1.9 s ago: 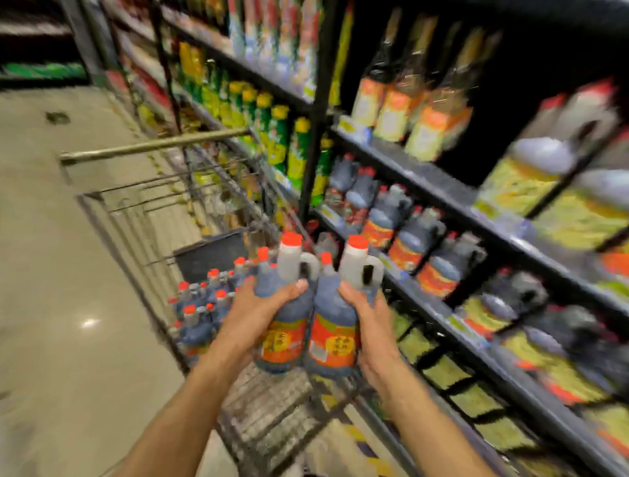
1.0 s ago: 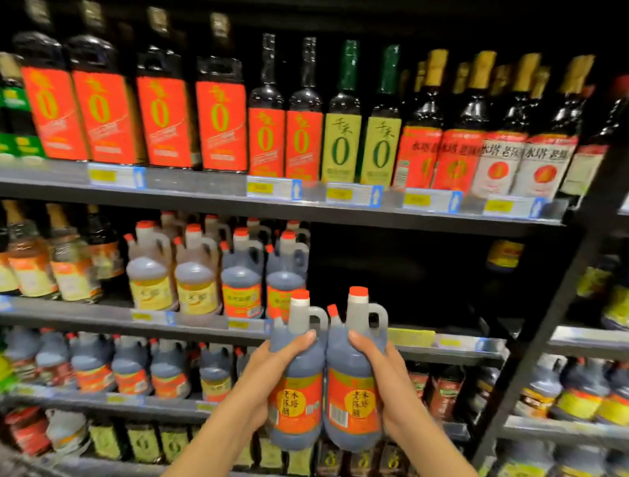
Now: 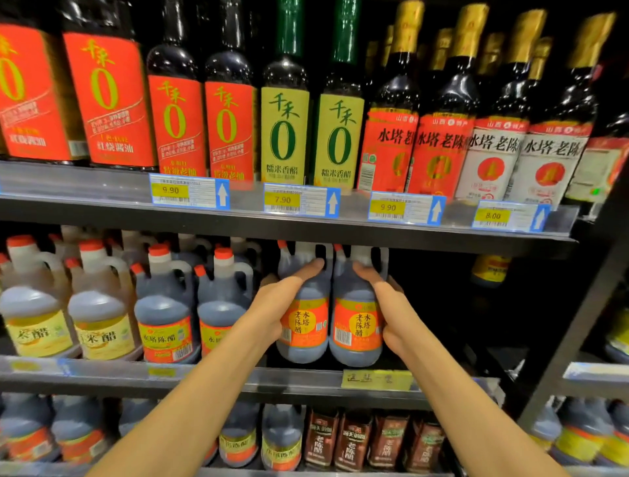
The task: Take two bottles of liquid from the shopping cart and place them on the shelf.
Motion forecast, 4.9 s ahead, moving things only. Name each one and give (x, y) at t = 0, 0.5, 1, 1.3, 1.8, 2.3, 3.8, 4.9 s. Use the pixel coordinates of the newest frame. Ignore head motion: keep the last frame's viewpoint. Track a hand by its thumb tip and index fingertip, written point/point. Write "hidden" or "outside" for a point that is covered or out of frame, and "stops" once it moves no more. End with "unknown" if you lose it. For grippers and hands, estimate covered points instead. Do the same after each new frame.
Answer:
dark vinegar jug with red cap: (304, 307) (299, 310) (298, 309) (297, 306) (294, 290) (293, 281) (290, 269) (290, 268)
dark vinegar jug with red cap: (357, 310) (346, 312) (345, 310) (345, 308) (338, 291) (334, 282) (330, 272) (330, 270)
left hand: (324, 265)/(305, 272) (318, 282)/(298, 278) (309, 293)/(281, 292) (314, 298)/(283, 296) (308, 283)/(288, 283) (307, 275)/(285, 274) (304, 264)/(278, 263) (306, 275)/(278, 271)
right hand: (351, 268)/(358, 269) (345, 289)/(348, 279) (345, 298)/(354, 291) (341, 297)/(351, 290) (333, 278)/(348, 282) (328, 271)/(338, 274) (327, 260)/(340, 268) (317, 278)/(339, 273)

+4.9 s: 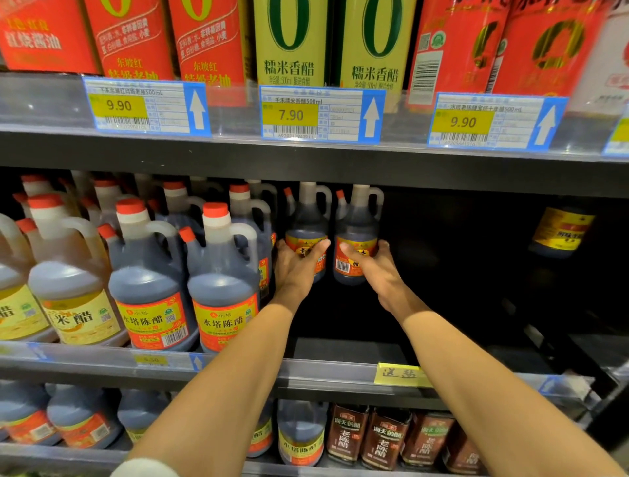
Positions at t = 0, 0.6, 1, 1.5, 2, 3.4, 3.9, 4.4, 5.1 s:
left hand: (327, 242)/(292, 239) (322, 260)/(285, 251) (322, 260)/(294, 252) (324, 264)/(291, 254) (333, 298)/(310, 282) outside outside outside outside
right hand: (340, 246)/(365, 241) (340, 260)/(364, 254) (339, 259)/(364, 253) (344, 266)/(368, 254) (347, 297)/(371, 272) outside outside outside outside

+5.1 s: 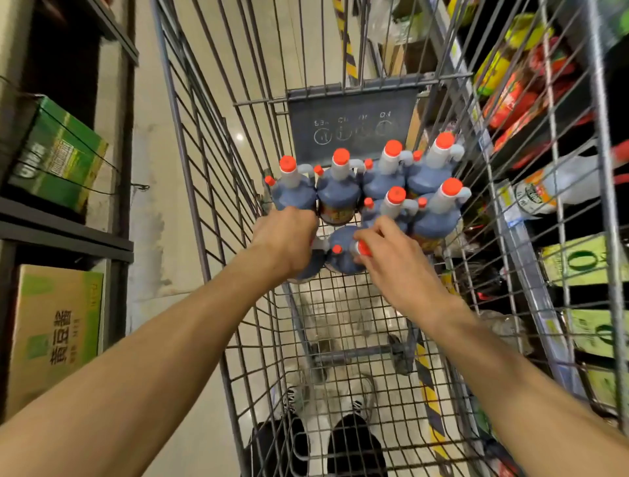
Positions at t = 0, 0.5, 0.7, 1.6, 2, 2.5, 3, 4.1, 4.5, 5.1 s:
dark vinegar jug with red cap: (306, 258) (379, 305) (373, 301) (364, 280) (373, 288) (424, 317) outside hidden hidden hidden
dark vinegar jug with red cap: (348, 251) (429, 308) (430, 307) (423, 296) (441, 304) (593, 414) hidden hidden hidden hidden
left hand: (308, 247)/(309, 234) (400, 299)/(393, 285) (400, 307)/(398, 287) (396, 314)/(373, 276) (412, 311)/(385, 276) (565, 437)/(516, 336) unknown
right hand: (370, 254)/(364, 239) (447, 308)/(445, 286) (437, 309)/(441, 285) (416, 317)/(432, 286) (455, 310)/(451, 288) outside unknown

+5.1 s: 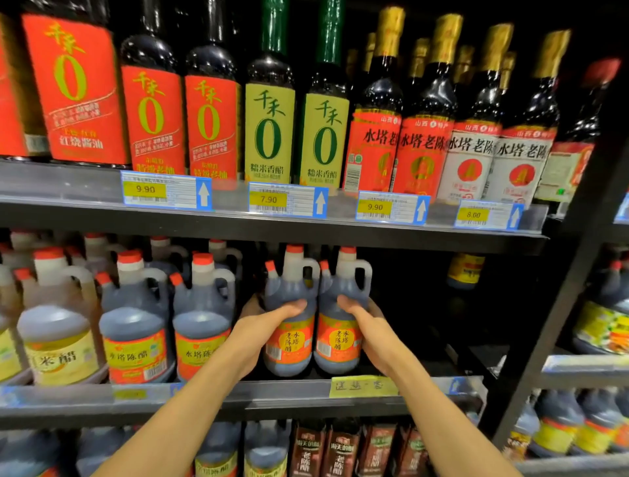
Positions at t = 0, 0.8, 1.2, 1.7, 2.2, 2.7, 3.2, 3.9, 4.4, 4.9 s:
dark vinegar jug with red cap: (290, 319) (289, 318) (288, 316) (279, 302) (274, 294) (273, 293) (273, 295) (272, 295) (272, 291) (269, 298)
dark vinegar jug with red cap: (340, 317) (340, 320) (338, 318) (327, 306) (320, 299) stops
left hand: (305, 308)/(292, 293) (308, 315)/(257, 314) (302, 312)/(262, 311) (292, 299)/(268, 303) (286, 287)/(259, 291) (282, 288)/(253, 287) (281, 289)/(255, 288) (279, 288)/(251, 289) (280, 298)/(261, 303) (269, 359)/(252, 329)
right hand: (332, 300)/(338, 290) (336, 315)/(348, 305) (333, 319)/(348, 304) (323, 305)/(340, 294) (314, 295)/(329, 289) (314, 294)/(325, 289) (315, 294)/(324, 288) (316, 293)/(326, 287) (316, 304)/(331, 292) (291, 345)/(313, 319)

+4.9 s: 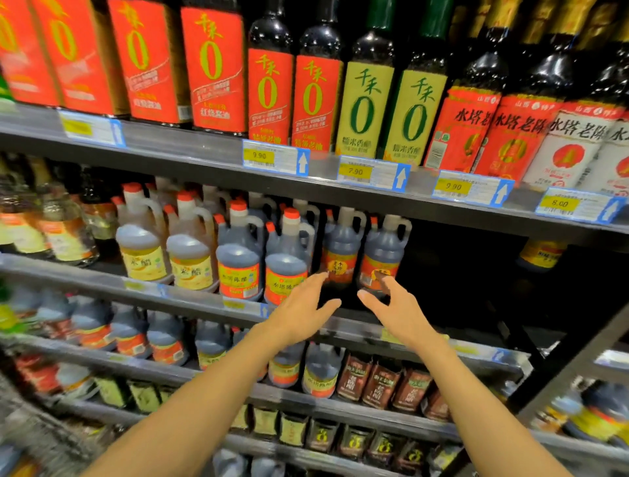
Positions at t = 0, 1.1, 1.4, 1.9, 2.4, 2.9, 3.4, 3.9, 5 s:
left hand: (337, 300)/(323, 275) outside outside outside outside outside outside outside outside
right hand: (355, 293)/(375, 275) outside outside outside outside outside outside outside outside

